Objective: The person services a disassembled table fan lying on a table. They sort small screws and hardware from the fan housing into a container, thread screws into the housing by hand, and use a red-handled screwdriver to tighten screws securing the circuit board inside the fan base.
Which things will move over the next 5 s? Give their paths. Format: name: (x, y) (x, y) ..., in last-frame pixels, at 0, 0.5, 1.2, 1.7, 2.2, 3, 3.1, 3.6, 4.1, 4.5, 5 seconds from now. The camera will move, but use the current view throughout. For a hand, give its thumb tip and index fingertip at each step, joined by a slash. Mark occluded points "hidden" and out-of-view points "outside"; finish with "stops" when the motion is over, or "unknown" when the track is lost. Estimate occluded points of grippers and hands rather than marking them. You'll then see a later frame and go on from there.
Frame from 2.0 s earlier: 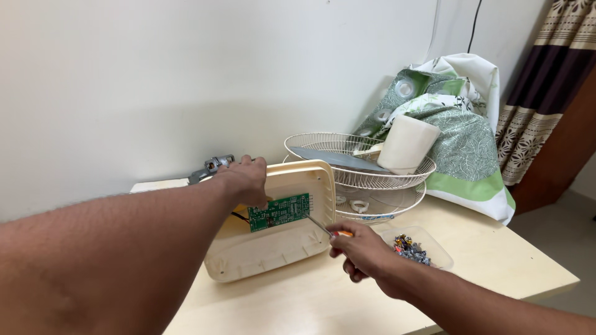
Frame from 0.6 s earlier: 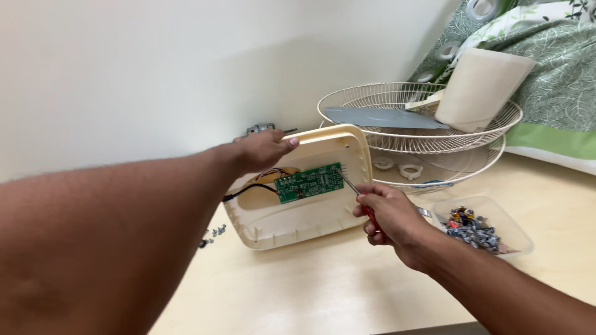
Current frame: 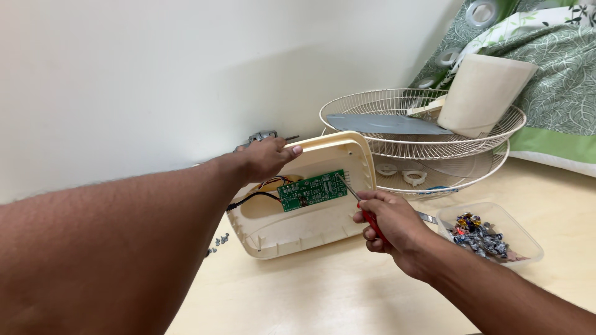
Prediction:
red-handled screwdriver: (367, 214) (370, 208) (366, 213) (358, 217) (360, 210) (358, 214) (351, 214) (356, 209) (365, 202) (359, 210) (358, 207)
right hand: (363, 203)/(357, 196) (363, 184)/(358, 189) (366, 199)/(346, 212) (350, 193)/(350, 204) (359, 193)/(356, 206) (355, 194)/(343, 208) (348, 201)/(334, 208) (357, 186)/(347, 207) (356, 174)/(351, 190) (357, 195)/(339, 198) (351, 186)/(345, 195)

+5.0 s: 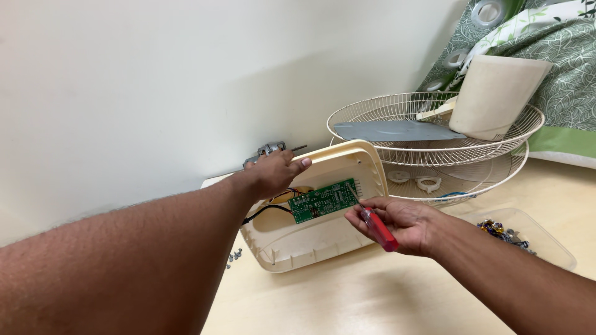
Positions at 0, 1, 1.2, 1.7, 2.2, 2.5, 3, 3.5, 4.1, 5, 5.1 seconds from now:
red-handled screwdriver: (372, 221) (375, 225) (375, 230) (383, 237) (369, 236) (373, 222) (370, 219) (385, 232) (370, 261) (280, 269) (280, 271)
small silver screw: hidden hidden hidden hidden hidden hidden hidden (362, 185) (333, 223) (252, 253) (244, 256)
left hand: (308, 160)/(293, 161) (308, 160)/(293, 161) (308, 160)/(293, 161) (308, 160)/(293, 163) (309, 159)/(294, 161) (309, 160)/(295, 161) (309, 160)/(295, 161) (311, 158)/(300, 157) (329, 218)/(327, 214) (214, 269)/(216, 269) (217, 263)/(218, 262)
right hand: (363, 200)/(358, 209) (353, 197)/(356, 205) (353, 201)/(358, 209) (359, 208)/(366, 216) (352, 194)/(346, 206) (348, 184)/(347, 198) (350, 186)/(348, 197) (366, 186)/(353, 192) (336, 215)/(334, 225) (271, 234)/(260, 253) (272, 240)/(262, 257)

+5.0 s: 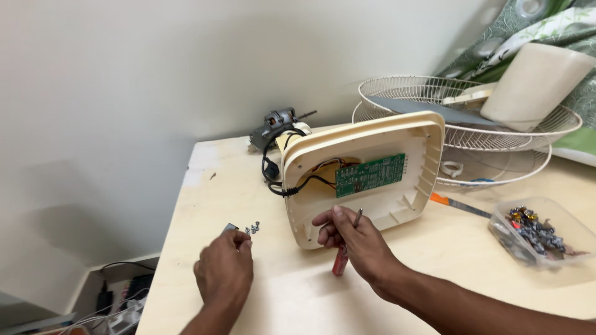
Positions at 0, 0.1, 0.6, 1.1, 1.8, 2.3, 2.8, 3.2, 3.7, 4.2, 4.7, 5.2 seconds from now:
red-handled screwdriver: (346, 247) (344, 249) (343, 253) (374, 257) (428, 230) (416, 212) (421, 208) (402, 203) (410, 211) (409, 218) stops
small silver screw: (304, 228) (289, 231) (242, 241) hidden hidden hidden hidden hidden hidden hidden hidden hidden
left hand: (248, 243)/(246, 244) (247, 237)/(245, 235) (246, 249)/(241, 232) (239, 206)/(224, 187) (350, 155)/(347, 136) (335, 144)/(338, 134) (335, 145)/(341, 131) (331, 147)/(335, 136) (331, 147)/(338, 135) (331, 146)/(340, 133) (331, 148)/(338, 136) (337, 151)/(342, 139)
right hand: (336, 207)/(316, 227) (335, 214)/(316, 233) (334, 221)/(317, 239) (363, 223)/(357, 255) (419, 221)/(407, 210) (420, 200)/(401, 192) (420, 190)/(417, 203) (406, 189)/(390, 189) (418, 202)/(402, 214) (401, 197)/(404, 215) (411, 200)/(403, 209) (406, 193)/(402, 211)

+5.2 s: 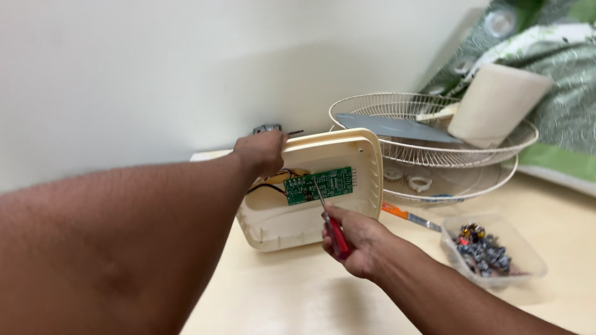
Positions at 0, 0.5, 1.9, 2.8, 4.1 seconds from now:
left hand: (272, 163)/(283, 152) (276, 160)/(288, 148) (275, 158)/(289, 146) (287, 158)/(287, 152) (277, 154)/(283, 152)

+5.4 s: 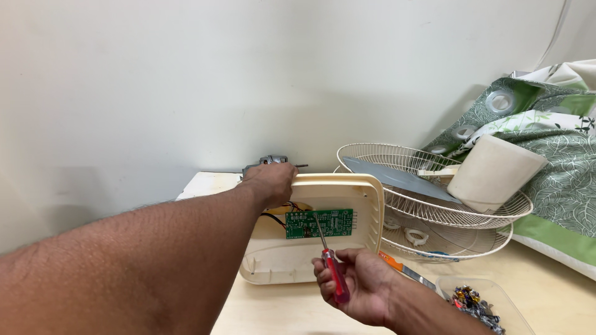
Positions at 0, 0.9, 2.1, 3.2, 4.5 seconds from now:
red-handled screwdriver: (331, 262) (331, 265) (328, 275) (330, 238) (327, 251)
left hand: (286, 186)/(293, 184) (287, 189)/(293, 187) (285, 187)/(292, 186) (284, 188)/(290, 186) (286, 192)/(301, 168)
right hand: (335, 252)/(318, 260) (332, 245)/(325, 260) (325, 256)/(323, 267) (314, 212)/(313, 226) (301, 226)/(302, 240)

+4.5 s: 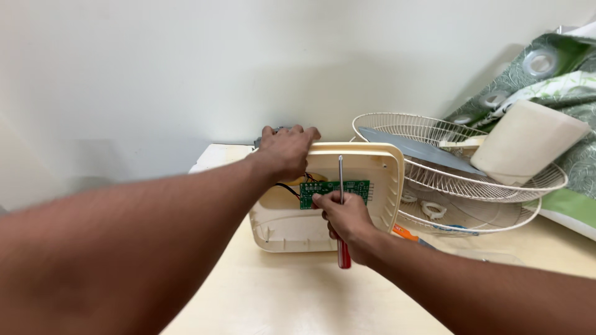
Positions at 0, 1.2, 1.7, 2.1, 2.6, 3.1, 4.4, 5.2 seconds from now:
red-handled screwdriver: (343, 221) (311, 261) (316, 278) (365, 267) (340, 265) (342, 254) (342, 241) (343, 246)
left hand: (300, 161)/(316, 136) (213, 239)/(210, 239) (220, 245)/(213, 232) (250, 326)/(224, 262) (254, 327)/(223, 261) (256, 326)/(223, 261) (255, 327)/(223, 261) (287, 257)/(285, 266)
right hand: (316, 196)/(317, 210) (325, 267)/(320, 269) (330, 285)/(327, 283) (341, 259)/(342, 263) (331, 254)/(332, 239) (327, 242)/(336, 227) (332, 217)/(322, 225) (338, 218)/(325, 228)

